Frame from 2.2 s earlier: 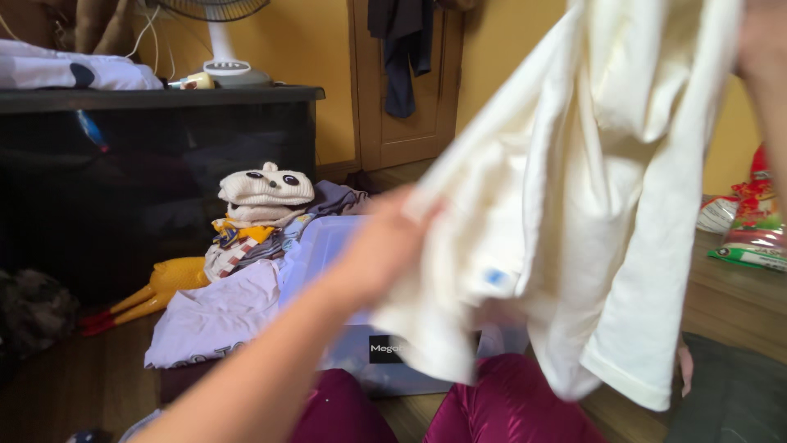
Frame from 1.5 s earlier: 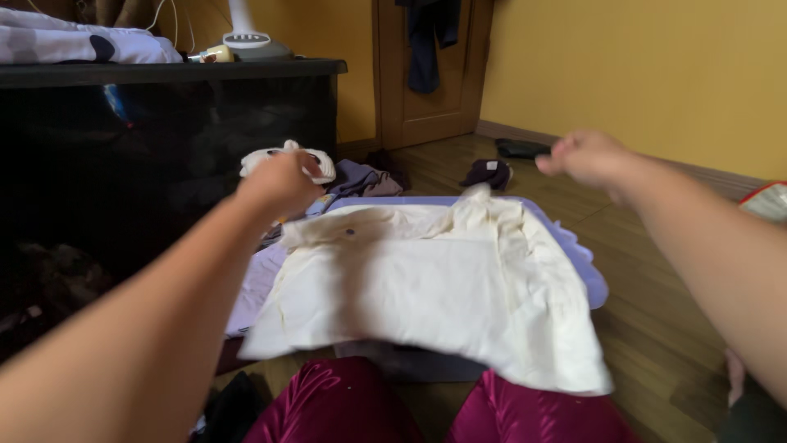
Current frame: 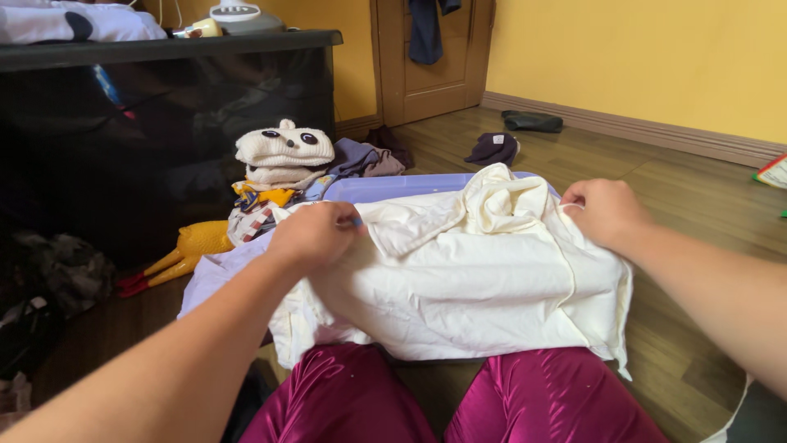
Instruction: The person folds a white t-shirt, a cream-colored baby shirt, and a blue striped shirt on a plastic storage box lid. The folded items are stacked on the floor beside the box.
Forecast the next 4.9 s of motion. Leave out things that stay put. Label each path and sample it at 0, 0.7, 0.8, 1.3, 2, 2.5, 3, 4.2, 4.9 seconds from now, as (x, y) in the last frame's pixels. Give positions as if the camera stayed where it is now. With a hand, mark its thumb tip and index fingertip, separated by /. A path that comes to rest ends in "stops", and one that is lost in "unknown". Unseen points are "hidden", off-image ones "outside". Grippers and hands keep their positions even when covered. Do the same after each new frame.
cream baby shirt with bear print and blue buttons: (461, 271) (451, 273) (452, 273) (487, 266) (445, 277) (447, 284) (452, 282) (438, 288) (434, 287)
left hand: (363, 226)/(352, 224) (333, 178)/(332, 192) (356, 176)/(334, 169) (508, 212)/(509, 205) (387, 225)/(376, 202) (428, 229)/(420, 219) (441, 229)/(434, 225) (429, 201)/(426, 218) (420, 204)/(422, 208)
right hand: (571, 206)/(570, 202) (560, 209)/(552, 205) (553, 195)/(543, 201) (509, 186)/(491, 172) (456, 210)/(460, 210) (447, 210)/(445, 212) (457, 202)/(452, 200) (440, 211)/(439, 213) (438, 213)/(442, 208)

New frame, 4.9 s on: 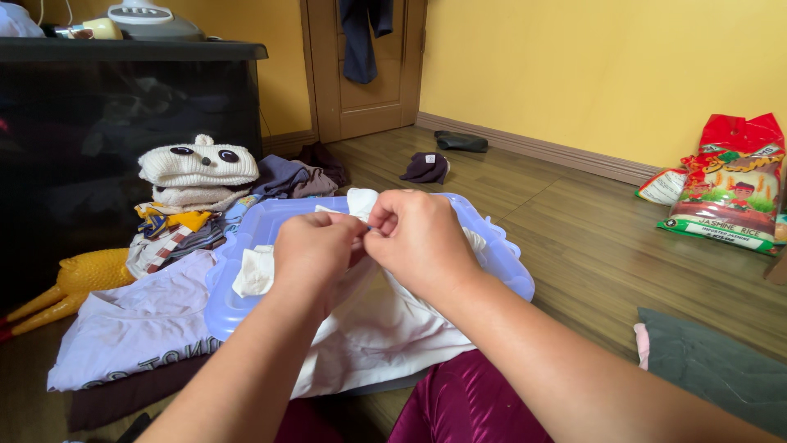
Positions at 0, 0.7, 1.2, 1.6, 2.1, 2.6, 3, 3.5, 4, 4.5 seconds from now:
cream baby shirt with bear print and blue buttons: (371, 314) (373, 311) (391, 289) (378, 303) (387, 297) (391, 301) (394, 303) (396, 302) (398, 307) (392, 309)
left hand: (356, 227)/(358, 231) (359, 229)/(359, 197) (323, 225)/(315, 211) (325, 244)/(316, 240) (339, 230)/(332, 224) (355, 247)/(347, 235) (354, 247)/(347, 238) (363, 235)/(357, 227) (364, 229)/(362, 225) (357, 220)/(355, 229)
right hand: (374, 237)/(377, 231) (365, 217)/(380, 213) (380, 168)/(383, 166) (381, 271)/(393, 248) (382, 217)/(385, 215) (374, 226)/(371, 218) (367, 228)/(375, 209) (382, 224)/(389, 211) (382, 226)/(390, 211) (364, 232)/(391, 206)

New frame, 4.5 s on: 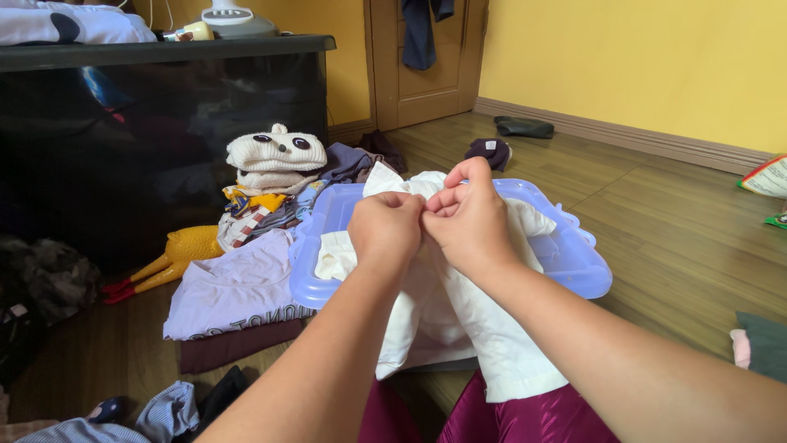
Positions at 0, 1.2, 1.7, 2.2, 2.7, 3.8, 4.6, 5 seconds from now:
cream baby shirt with bear print and blue buttons: (449, 285) (446, 277) (447, 280) (448, 274) (445, 275) (443, 274) (442, 272) (449, 264)
left hand: (417, 197)/(414, 206) (383, 248)/(372, 239) (417, 230)/(410, 231) (427, 220)/(424, 218) (424, 213)/(423, 215) (427, 202)/(420, 216) (424, 205)/(411, 199) (438, 237)/(422, 219)
right hand: (423, 209)/(451, 183) (455, 250)/(464, 249) (458, 217)/(454, 214) (460, 204)/(463, 204) (457, 207)/(471, 198) (442, 214)/(467, 194) (448, 200)/(464, 192) (465, 192)/(480, 188)

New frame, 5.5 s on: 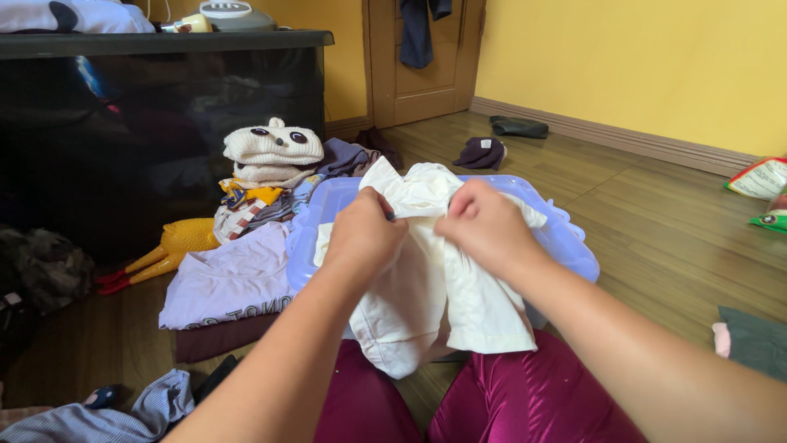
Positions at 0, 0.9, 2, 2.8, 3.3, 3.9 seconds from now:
left hand: (404, 224)/(385, 215) (411, 217)/(404, 216) (433, 208)/(428, 215) (453, 221)/(438, 210) (436, 215)/(438, 214) (437, 224)/(435, 228)
right hand: (441, 229)/(457, 216) (469, 287)/(484, 284) (458, 209)/(457, 203) (461, 206)/(486, 183) (461, 208)/(487, 187) (475, 208)/(497, 183)

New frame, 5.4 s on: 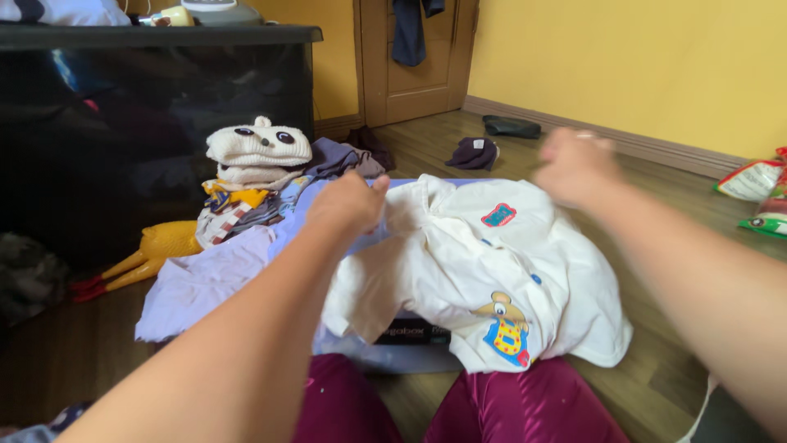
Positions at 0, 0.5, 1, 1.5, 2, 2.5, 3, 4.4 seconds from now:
cream baby shirt with bear print and blue buttons: (486, 265) (495, 283) (492, 270) (490, 268) (487, 270) (489, 261) (484, 275) (468, 277)
left hand: (386, 178)/(359, 196) (423, 235)/(422, 243) (374, 177)/(397, 163) (378, 150)/(405, 162) (393, 177)/(388, 165) (370, 168)/(371, 158) (383, 202)/(370, 192) (372, 208)/(371, 198)
right hand: (543, 179)/(549, 159) (441, 204)/(461, 217) (487, 175)/(468, 173) (485, 153)/(464, 154) (466, 186)/(472, 139) (463, 166)/(460, 162) (454, 186)/(460, 181) (441, 168)/(437, 181)

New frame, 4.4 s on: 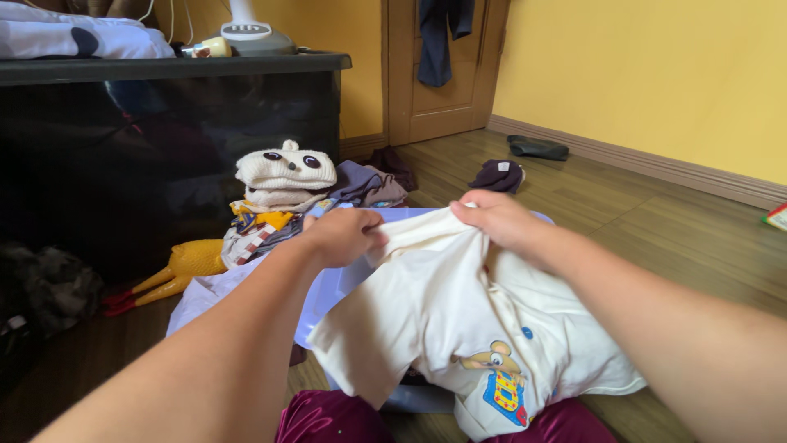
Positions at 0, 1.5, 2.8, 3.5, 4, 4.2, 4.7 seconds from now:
cream baby shirt with bear print and blue buttons: (480, 314) (430, 242) (409, 253) (418, 254) (434, 254) (439, 271) (450, 274)
left hand: (384, 241)/(384, 230) (352, 162)/(312, 147) (501, 335)/(500, 318) (489, 316)/(492, 290) (466, 297)/(458, 277) (344, 222)/(338, 211) (331, 229)/(322, 234)
right hand: (453, 203)/(450, 216) (511, 182)/(537, 156) (561, 265)/(561, 267) (541, 268)/(560, 273) (554, 238)/(564, 246) (522, 230)/(544, 244) (512, 222)/(528, 224)

